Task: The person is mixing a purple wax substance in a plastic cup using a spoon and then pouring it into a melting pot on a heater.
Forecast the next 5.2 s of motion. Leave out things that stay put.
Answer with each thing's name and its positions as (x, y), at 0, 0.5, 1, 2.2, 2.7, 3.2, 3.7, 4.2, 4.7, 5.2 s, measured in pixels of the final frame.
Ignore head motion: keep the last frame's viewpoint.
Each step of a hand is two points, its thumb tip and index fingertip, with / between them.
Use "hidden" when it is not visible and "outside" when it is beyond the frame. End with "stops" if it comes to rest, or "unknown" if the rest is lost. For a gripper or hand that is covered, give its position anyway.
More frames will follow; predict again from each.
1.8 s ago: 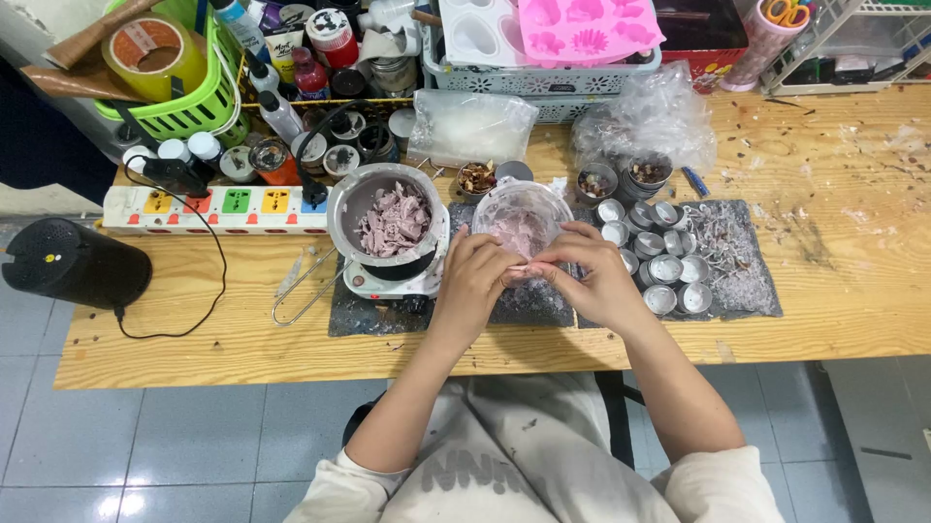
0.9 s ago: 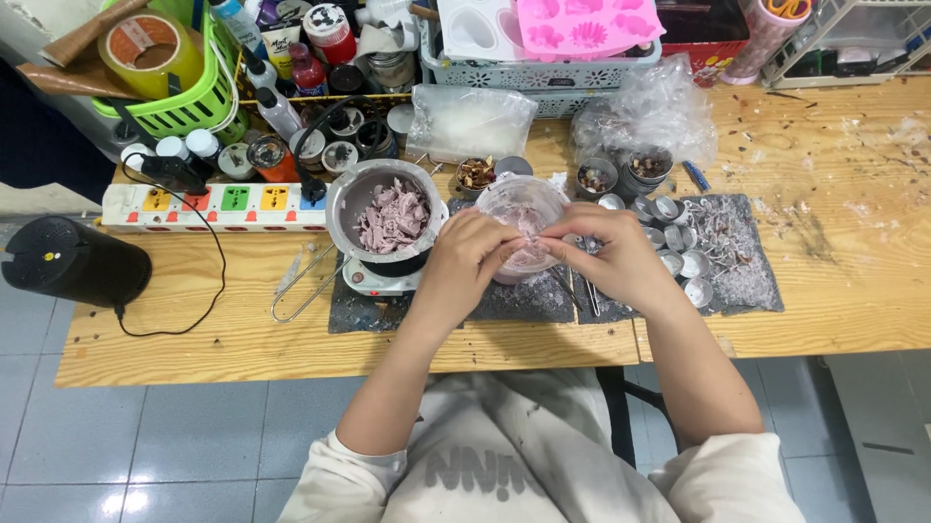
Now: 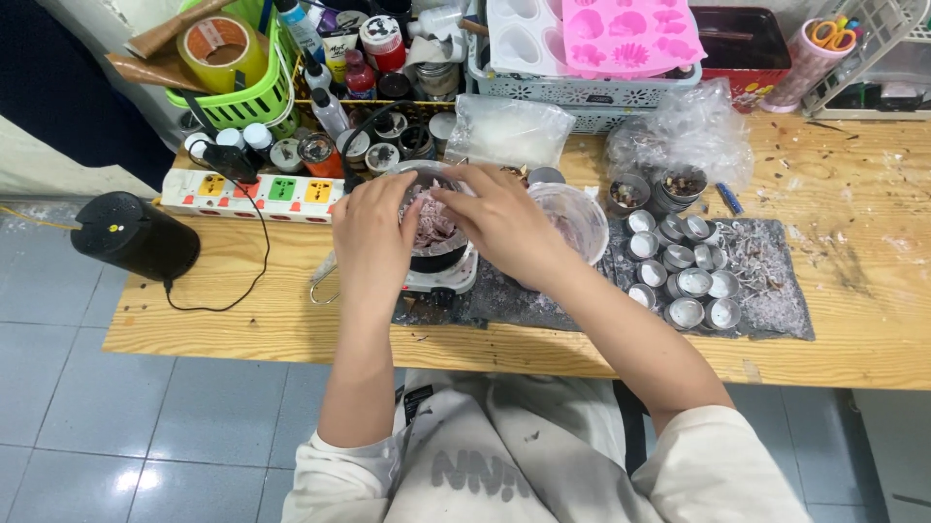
clear plastic cup with purple wax: (567, 225) (567, 225) (563, 239) (563, 229) (564, 238) (562, 233) (572, 252) (568, 267) (561, 249) (573, 260)
metal spoon: (602, 300) (602, 300) (602, 300) (655, 204) (587, 224) (562, 229) (560, 248) (553, 257) (545, 264) (567, 262)
left hand: (418, 203)/(409, 173) (416, 200)/(409, 178) (537, 251)/(509, 256) (579, 279)/(519, 207) (573, 287)/(528, 218) (579, 282)/(521, 221) (585, 285)/(536, 229) (581, 291)/(541, 234) (576, 274)/(539, 223) (578, 278)/(548, 236)
right hand: (458, 216)/(434, 186) (441, 229)/(429, 203) (599, 235)/(607, 220) (662, 234)/(664, 222) (611, 225)/(611, 211) (585, 228)/(589, 223) (588, 261)/(592, 256) (562, 278)/(578, 279) (558, 276)/(569, 276) (600, 274)/(599, 260)

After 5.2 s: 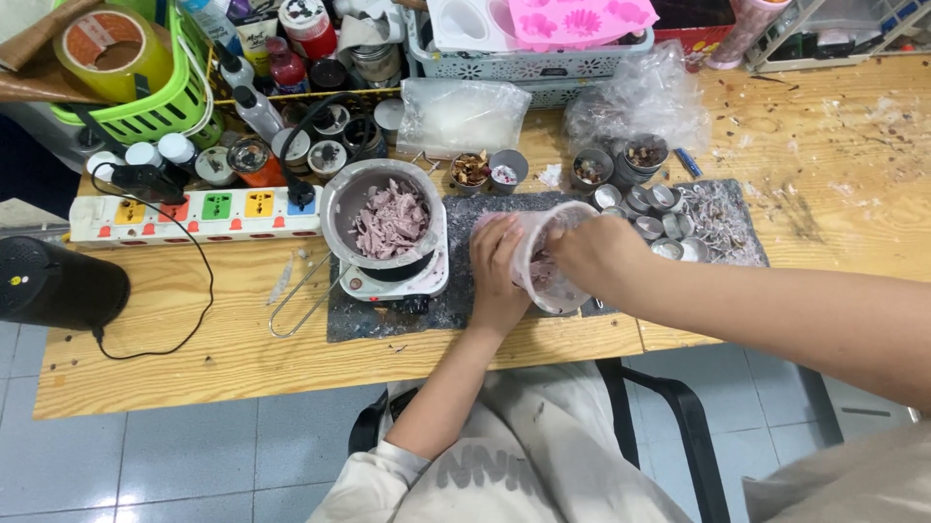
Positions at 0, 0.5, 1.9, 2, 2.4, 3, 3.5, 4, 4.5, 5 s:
clear plastic cup with purple wax: (550, 256) (552, 264) (510, 241) (510, 241) (511, 241) (518, 235) (522, 221) (546, 240) (556, 262) (558, 269)
metal spoon: (543, 254) hidden (394, 197) (385, 199) (395, 191) (412, 178) (528, 221) (535, 230) (540, 249) hidden
left hand: (554, 267)/(519, 230) (550, 266)/(529, 232) (538, 260)/(470, 211) (537, 257)/(467, 212) (538, 258)/(466, 211) (539, 263)/(469, 210) (553, 260)/(486, 208) (557, 265)/(515, 215) (554, 273)/(527, 232) (558, 278)/(533, 233)
right hand: (577, 260)/(573, 245) (554, 290)/(564, 275) (434, 186)/(422, 168) (436, 186)/(413, 164) (411, 191)/(427, 168) (432, 188)/(453, 155) (565, 216)/(558, 203) (566, 236)/(568, 231) (575, 266)/(572, 259) (556, 279)/(550, 269)

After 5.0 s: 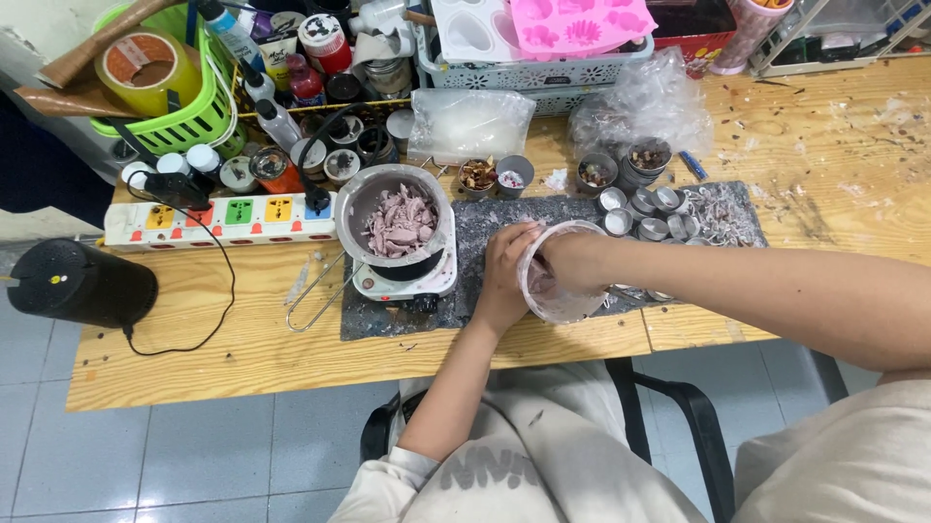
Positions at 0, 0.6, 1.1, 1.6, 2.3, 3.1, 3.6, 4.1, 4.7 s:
clear plastic cup with purple wax: (560, 270) (551, 256) (555, 251) (545, 246) (537, 243) (550, 247) (525, 227) (562, 201) (293, 196)
metal spoon: hidden hidden (540, 246) (526, 244) (521, 244) (521, 253) (538, 229) (577, 178) (401, 155)
left hand: (561, 280)/(535, 235) (560, 269)/(532, 232) (550, 258)/(522, 225) (547, 256)/(509, 219) (551, 259)/(506, 218) (556, 263)/(515, 218) (561, 254)/(510, 208) (584, 256)/(519, 186) (325, 256)/(253, 146)
right hand: (560, 281)/(555, 272) (582, 253)/(584, 249) (571, 253)/(570, 244) (556, 253)/(558, 248) (546, 262)/(556, 256) (554, 272)/(556, 263) (553, 241)/(549, 244) (592, 187)/(607, 207) (431, 156)/(425, 151)

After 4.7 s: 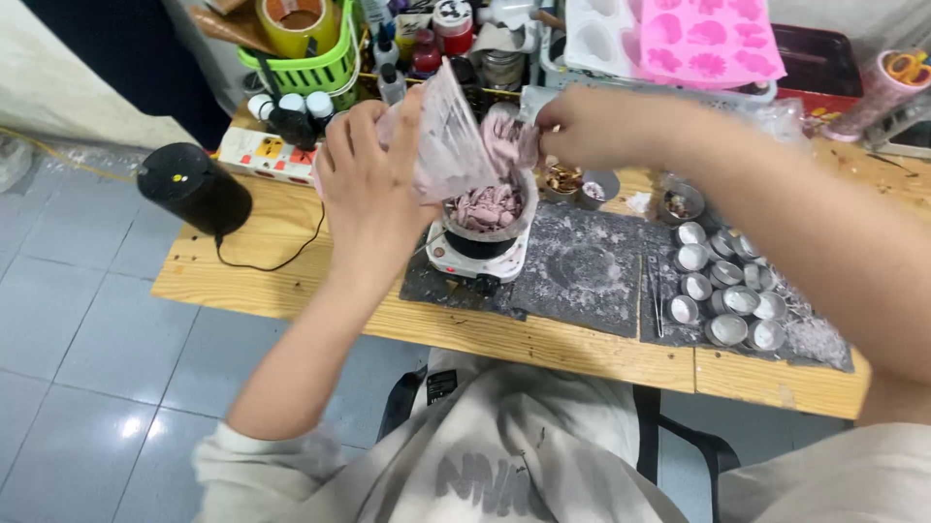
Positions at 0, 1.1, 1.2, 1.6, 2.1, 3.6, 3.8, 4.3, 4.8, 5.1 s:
clear plastic cup with purple wax: (425, 145) (451, 172) (452, 172) (425, 153) (458, 105) (604, 232) (600, 233) (612, 255) (621, 263) (615, 256)
metal spoon: (521, 137) (490, 184) (476, 175) (484, 183) (568, 156) (604, 227) (594, 230) (592, 239) (610, 268) (604, 253)
left hand: (430, 209)/(413, 90) (438, 197)/(455, 125) (435, 191)/(462, 128) (405, 148)/(445, 123) (431, 153)/(445, 63) (622, 280)/(558, 212) (616, 283)/(563, 215) (616, 289)/(575, 228) (616, 298)/(589, 235) (618, 283)/(584, 232)
right hand: (551, 143)/(542, 139) (529, 206)/(506, 174) (519, 193)/(490, 152) (540, 216)/(499, 170) (606, 178)/(589, 155) (637, 232)/(635, 221) (630, 242)/(632, 238) (626, 257)/(628, 249) (642, 282)/(644, 277) (637, 275)/(636, 260)

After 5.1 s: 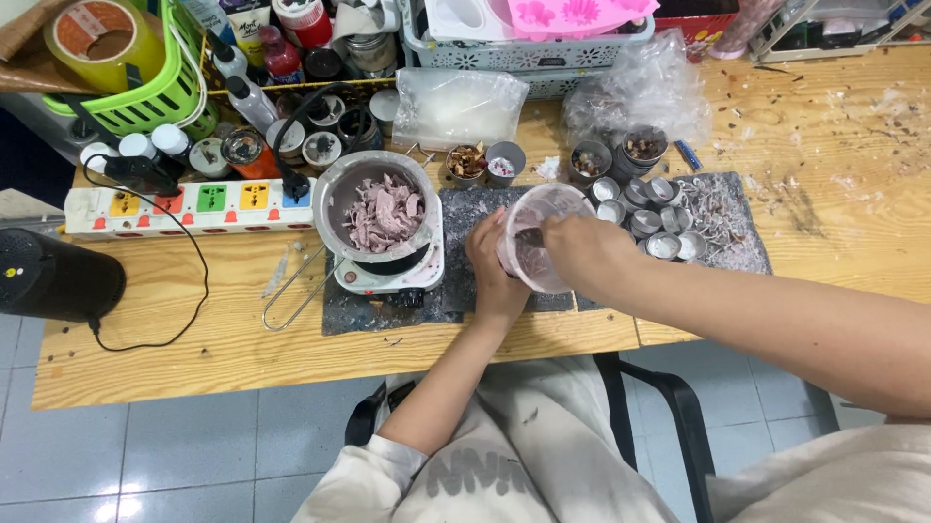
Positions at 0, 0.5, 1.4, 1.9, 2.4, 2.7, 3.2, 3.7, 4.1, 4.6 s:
clear plastic cup with purple wax: (543, 238) (542, 245) (538, 245) (548, 235) (436, 141) (329, 148) (324, 162) (325, 173) (321, 176) (301, 150)
metal spoon: (531, 237) (519, 245) (507, 250) (523, 244) (450, 159) hidden hidden hidden hidden (391, 183)
left hand: (553, 263)/(504, 223) (543, 256)/(503, 224) (550, 267)/(499, 221) (552, 252)/(506, 208) (441, 211)/(363, 101) (333, 195)/(296, 106) (266, 163)/(331, 140) (265, 180)/(341, 158) (271, 180)/(338, 161) (263, 150)/(321, 141)
right hand: (568, 252)/(565, 236) (548, 257)/(550, 255) (526, 276)/(528, 263) (549, 271)/(555, 254) (531, 197)/(477, 130) (422, 173)/(375, 150) (439, 178)/(402, 147) (420, 196)/(390, 170) (431, 203)/(389, 175) (449, 203)/(402, 168)

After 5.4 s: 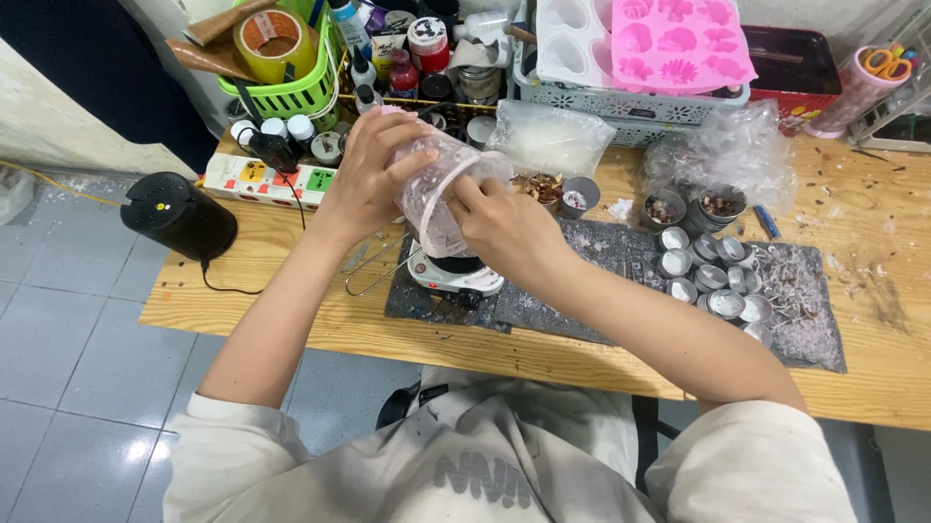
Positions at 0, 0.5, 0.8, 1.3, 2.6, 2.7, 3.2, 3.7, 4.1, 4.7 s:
clear plastic cup with purple wax: (444, 182) (440, 176) (440, 169) (435, 156) (626, 245) (615, 243) (604, 253) (621, 268) stops
metal spoon: hidden hidden hidden hidden (642, 241) (624, 249) (593, 248) (612, 248) (607, 259) (591, 276)
left hand: (431, 195)/(432, 156) (421, 173)/(441, 155) (419, 166)/(442, 156) (411, 157)/(454, 158) (623, 296)/(590, 219) (619, 294)/(583, 220) (620, 297)/(582, 229) (612, 302)/(590, 237) (612, 295)/(594, 238) (600, 281)/(591, 238)
right hand: (481, 220)/(457, 186) (490, 212)/(467, 184) (508, 217)/(485, 187) (517, 218)/(500, 191) (675, 242)/(681, 232) (683, 255)/(673, 238) (628, 255)/(624, 247) (642, 266)/(643, 252) (628, 273)/(623, 275) (597, 280)/(599, 285)

